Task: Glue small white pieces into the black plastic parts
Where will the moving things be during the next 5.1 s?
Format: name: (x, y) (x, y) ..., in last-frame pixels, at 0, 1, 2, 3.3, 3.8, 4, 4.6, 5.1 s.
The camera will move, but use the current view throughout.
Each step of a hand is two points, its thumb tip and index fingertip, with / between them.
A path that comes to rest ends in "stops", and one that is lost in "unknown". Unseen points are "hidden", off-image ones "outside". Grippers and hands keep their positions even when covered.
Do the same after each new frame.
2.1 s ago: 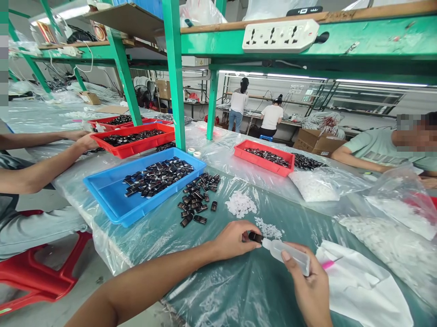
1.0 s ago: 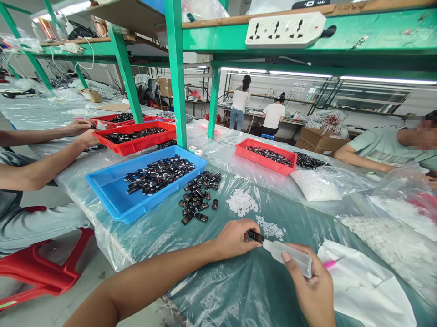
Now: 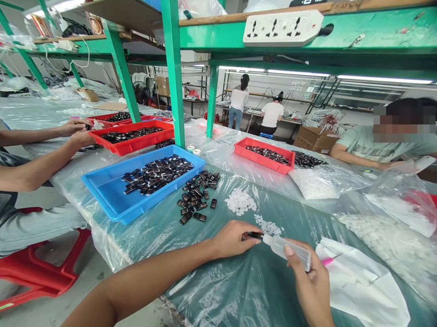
right hand: (288, 245)/(286, 243) (291, 246)/(290, 244) (287, 246)/(287, 244) (287, 247)/(288, 245) (286, 248)/(287, 245) (283, 250)/(286, 246) (298, 246)/(292, 243) (295, 245)/(290, 242)

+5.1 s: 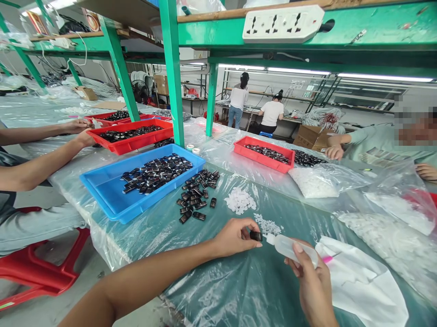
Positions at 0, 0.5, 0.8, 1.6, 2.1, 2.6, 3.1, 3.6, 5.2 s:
translucent glue bottle: (294, 250) (289, 253) (289, 254) (300, 235) (298, 241) (300, 239) (291, 245) (287, 250) (302, 240)
left hand: (263, 247)/(260, 236) (262, 249)/(259, 238) (263, 249)/(259, 237) (264, 251)/(262, 243) (262, 247)/(268, 244) (266, 249)/(263, 240) (263, 242)/(256, 233) (263, 244)/(255, 234) (264, 244)/(262, 236)
right hand: (294, 244)/(289, 241) (285, 247)/(287, 244) (285, 247)/(286, 246) (298, 239)/(300, 228) (293, 242)/(303, 236) (305, 240)/(296, 235) (298, 243)/(289, 238) (285, 247)/(284, 242) (313, 249)/(313, 236)

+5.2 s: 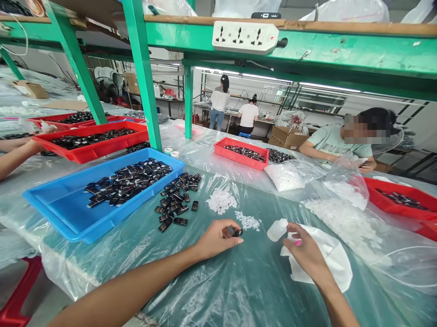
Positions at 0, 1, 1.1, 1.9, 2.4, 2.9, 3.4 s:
small black plastic part: (235, 233) (238, 243) (239, 243) (239, 245) (238, 241) stops
pink-handled pick tool: (298, 243) (313, 231) (323, 248) (279, 252) (274, 269) (279, 262) (274, 270)
left hand: (243, 241)/(242, 233) (246, 254)/(251, 246) (247, 254)/(251, 245) (245, 254)/(252, 246) (245, 248)/(250, 243) stops
right hand: (285, 237)/(286, 226) (309, 228)/(315, 222) (306, 242)/(307, 232) (272, 255)/(266, 252) (265, 264)/(260, 260) (272, 261)/(265, 257) (264, 265)/(259, 261)

